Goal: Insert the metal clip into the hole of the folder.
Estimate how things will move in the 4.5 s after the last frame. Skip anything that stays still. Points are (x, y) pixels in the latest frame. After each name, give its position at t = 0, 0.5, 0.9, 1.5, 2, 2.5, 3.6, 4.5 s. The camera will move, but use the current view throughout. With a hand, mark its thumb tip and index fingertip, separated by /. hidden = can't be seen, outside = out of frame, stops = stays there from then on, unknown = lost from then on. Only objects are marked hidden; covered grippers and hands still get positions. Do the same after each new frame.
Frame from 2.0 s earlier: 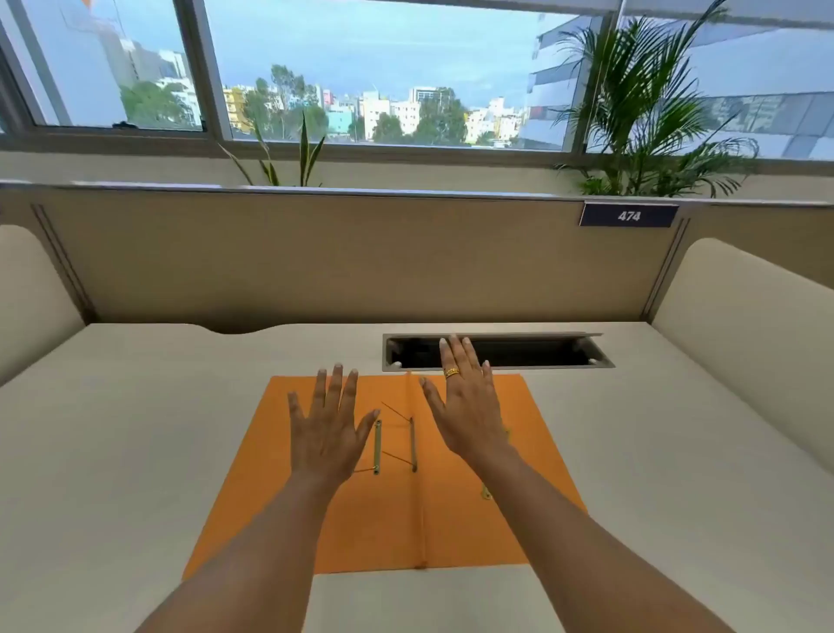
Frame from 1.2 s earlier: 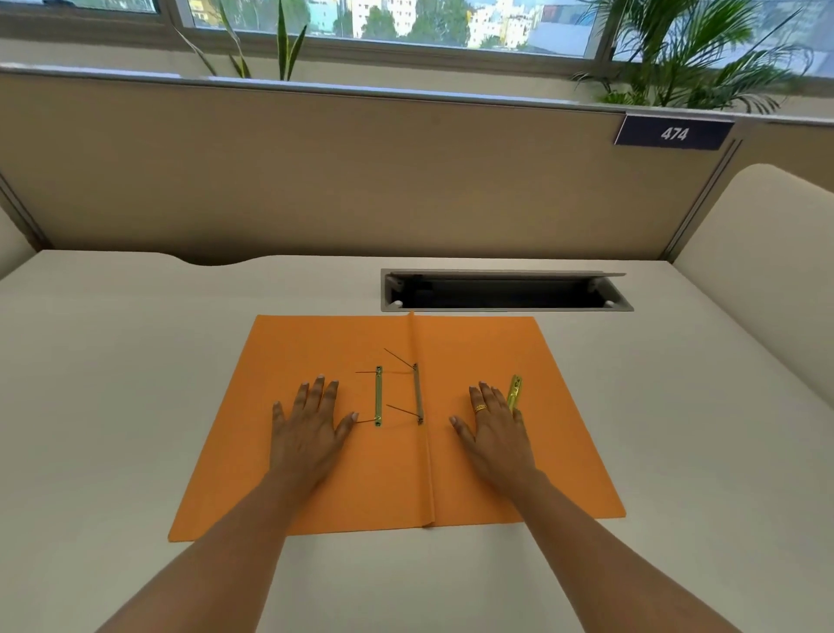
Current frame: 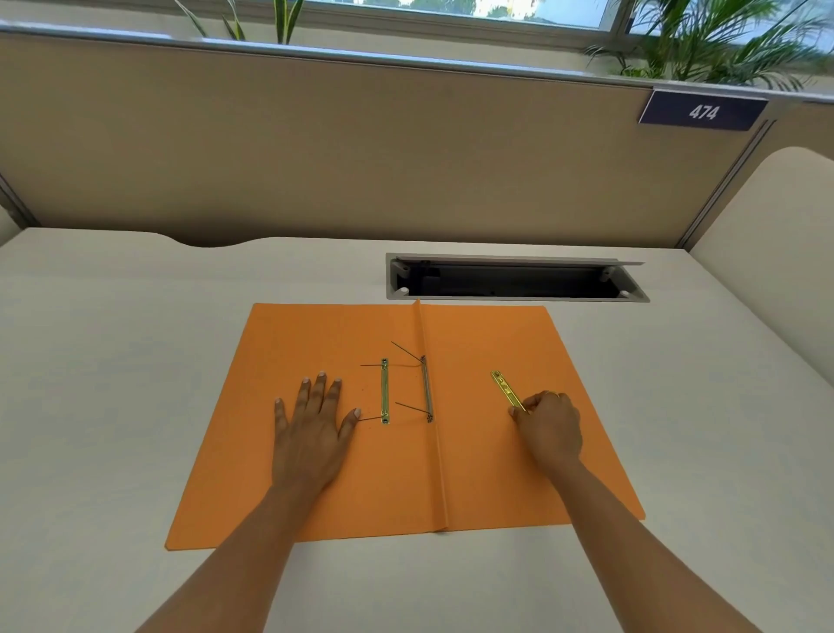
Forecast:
gold metal clip strip: (513, 398) (512, 401) (471, 381) (380, 388) (379, 383) (386, 382) (390, 382) (413, 387)
left hand: (355, 406)/(335, 371) (356, 410)/(334, 375) (366, 380)/(363, 380) (378, 368)/(381, 368) (382, 363)/(388, 368) (391, 361)/(394, 365) (393, 362)/(396, 365) (407, 371)/(408, 372)
right hand: (513, 406)/(524, 404) (515, 410)/(525, 408) (468, 376)/(475, 380) (376, 370)/(379, 377) (412, 361)/(400, 341) (414, 361)/(400, 344) (402, 407)/(394, 398) (419, 396)/(427, 388)

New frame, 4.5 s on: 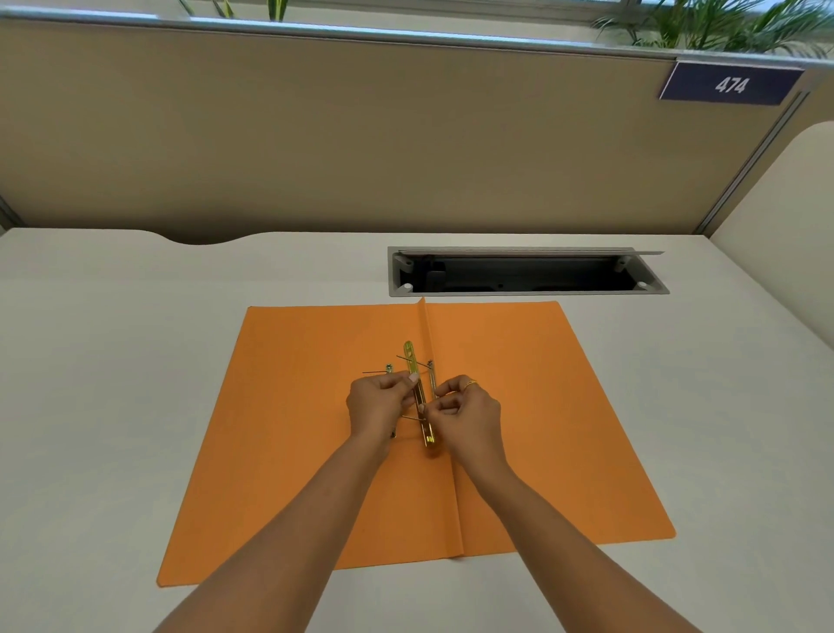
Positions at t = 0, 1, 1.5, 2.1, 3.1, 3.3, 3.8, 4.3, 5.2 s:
gold metal clip strip: (420, 395) (437, 400) (439, 401) stops
left hand: (413, 376)/(414, 377) (407, 408)/(414, 388) (431, 416)/(434, 380) (464, 468)/(444, 388) (469, 488)/(444, 388) (470, 488)/(444, 388) (465, 480)/(444, 388) (466, 484)/(443, 388) (470, 488)/(443, 386)
right hand: (426, 404)/(435, 395) (445, 411)/(441, 402) (446, 408)/(441, 397) (463, 418)/(449, 397) (459, 444)/(449, 435) (458, 448)/(448, 440) (444, 452)/(442, 448) (452, 463)/(445, 452) (443, 388)/(443, 374)

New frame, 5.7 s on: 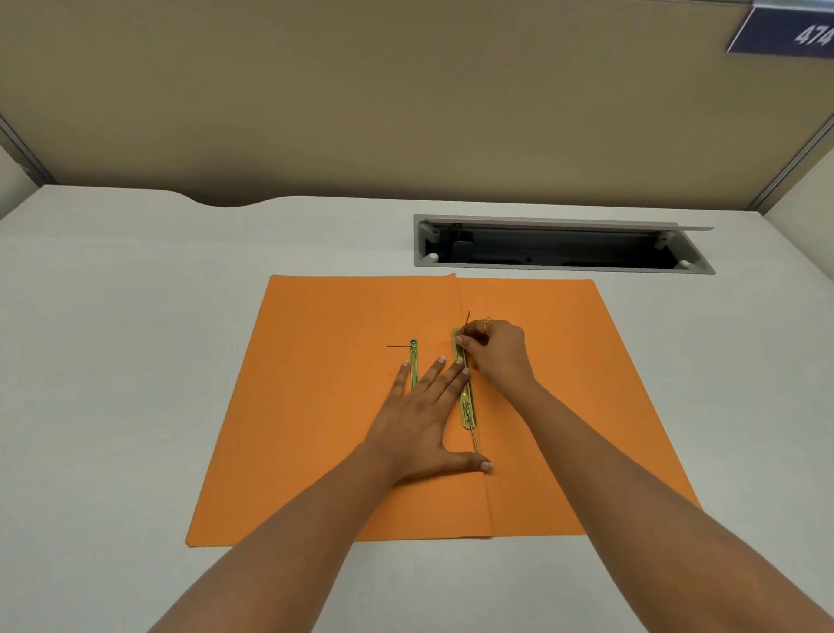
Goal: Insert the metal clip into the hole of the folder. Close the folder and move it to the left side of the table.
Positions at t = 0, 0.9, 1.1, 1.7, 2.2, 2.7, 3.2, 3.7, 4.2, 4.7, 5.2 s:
left hand: (493, 462)/(468, 359) (493, 462)/(468, 360) (494, 462)/(468, 361) (493, 461)/(469, 362) (493, 462)/(469, 362) (493, 462)/(469, 362) (496, 467)/(466, 363) (492, 462)/(461, 371) (446, 497)/(413, 398) (339, 501)/(283, 450) (279, 548)/(201, 509)
right hand: (461, 336)/(460, 332) (465, 327)/(469, 330) (464, 326)/(467, 326) (460, 323)/(457, 324) (449, 326)/(451, 324) (458, 323)/(461, 316) (483, 341)/(459, 326) (495, 400)/(483, 371) (502, 456)/(511, 417) (515, 518)/(537, 471) (600, 589)/(638, 542)

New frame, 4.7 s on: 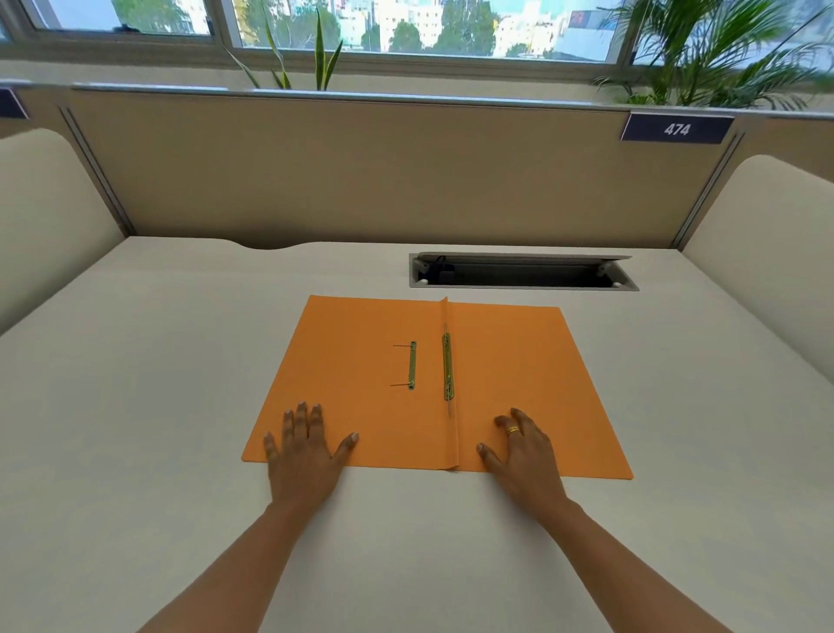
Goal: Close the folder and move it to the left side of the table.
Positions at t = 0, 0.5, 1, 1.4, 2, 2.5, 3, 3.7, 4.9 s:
orange paper folder: (438, 380) (438, 380) (438, 380) (436, 375) (435, 378) (450, 374) (480, 362) (521, 354) (516, 375)
left hand: (354, 429)/(313, 399) (312, 457)/(256, 434) (292, 444)/(253, 444) (272, 436)/(239, 445) (244, 413)/(242, 419) (264, 314)/(307, 325) (403, 313)/(459, 333) (493, 481)/(488, 445) (491, 494)/(489, 454)
right hand: (480, 440)/(498, 413) (539, 479)/(568, 454) (550, 489)/(568, 453) (551, 489)/(568, 452) (547, 491)/(566, 452) (520, 474)/(545, 433) (435, 366)/(471, 284) (624, 388)/(646, 347) (594, 457)/(623, 441)

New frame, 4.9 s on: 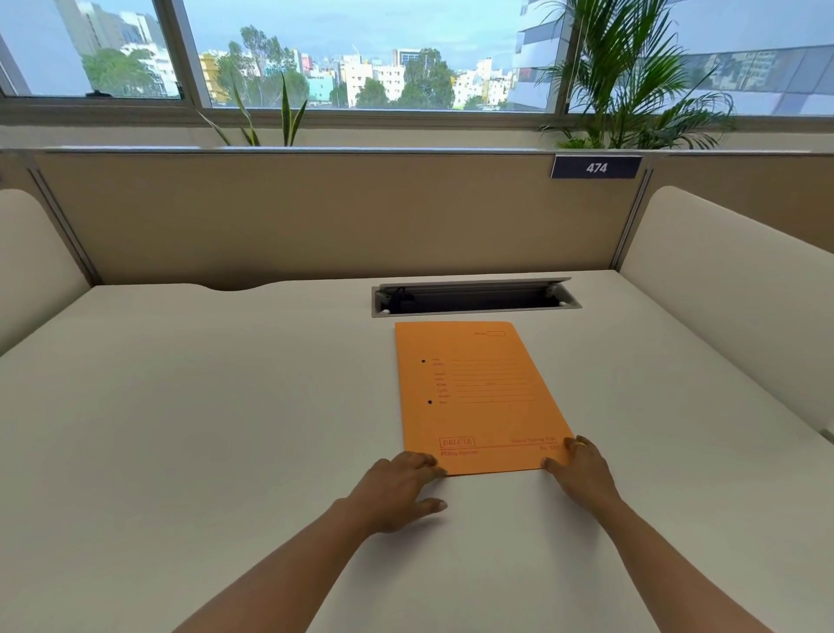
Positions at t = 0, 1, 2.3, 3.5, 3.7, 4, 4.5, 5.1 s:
orange paper folder: (476, 393) (475, 399) (476, 390) (450, 395) (427, 384) (351, 382) (193, 369) (83, 369)
left hand: (445, 498)/(445, 463) (418, 398)/(400, 387) (412, 372)/(414, 366) (368, 417)/(375, 400) (343, 416)/(344, 398) (267, 416)/(270, 405) (104, 396)/(99, 384) (66, 394)/(64, 376)
right hand: (541, 457)/(568, 441) (518, 397)/(540, 392) (513, 394)/(550, 375) (520, 389)/(527, 381) (498, 378)/(506, 369) (421, 373)/(431, 363) (257, 367)/(272, 358) (153, 369)/(169, 360)

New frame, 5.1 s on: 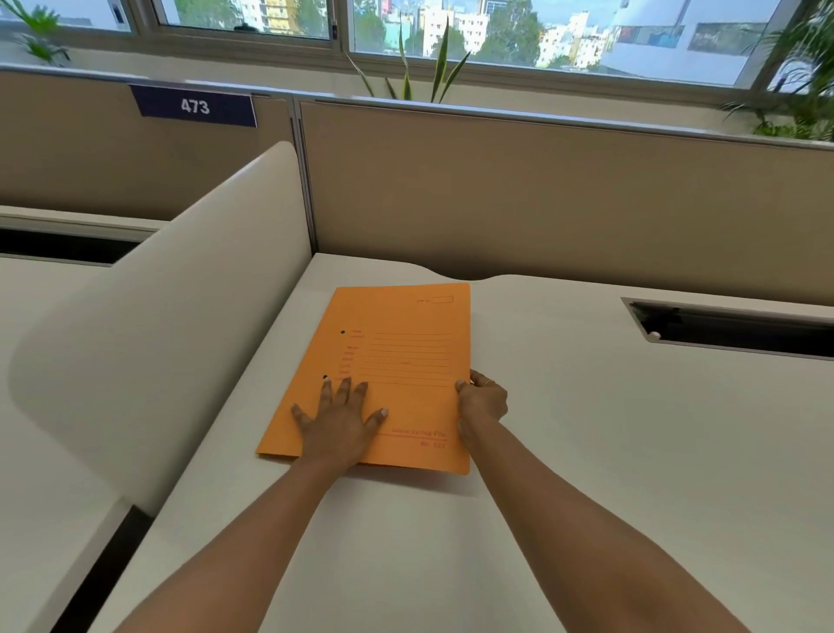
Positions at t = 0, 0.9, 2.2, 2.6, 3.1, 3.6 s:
orange paper folder: (386, 371) (339, 362) (346, 301) stops
left hand: (384, 403)/(362, 374) (348, 398)/(322, 366) (349, 352)/(329, 328) (350, 347)/(330, 322) (350, 351)/(330, 327) (358, 388)/(337, 358)
right hand: (463, 384)/(467, 372) (351, 452)/(370, 402) (357, 367)/(367, 336) (358, 359)/(368, 330) (359, 362)/(365, 336) (368, 398)/(370, 370)

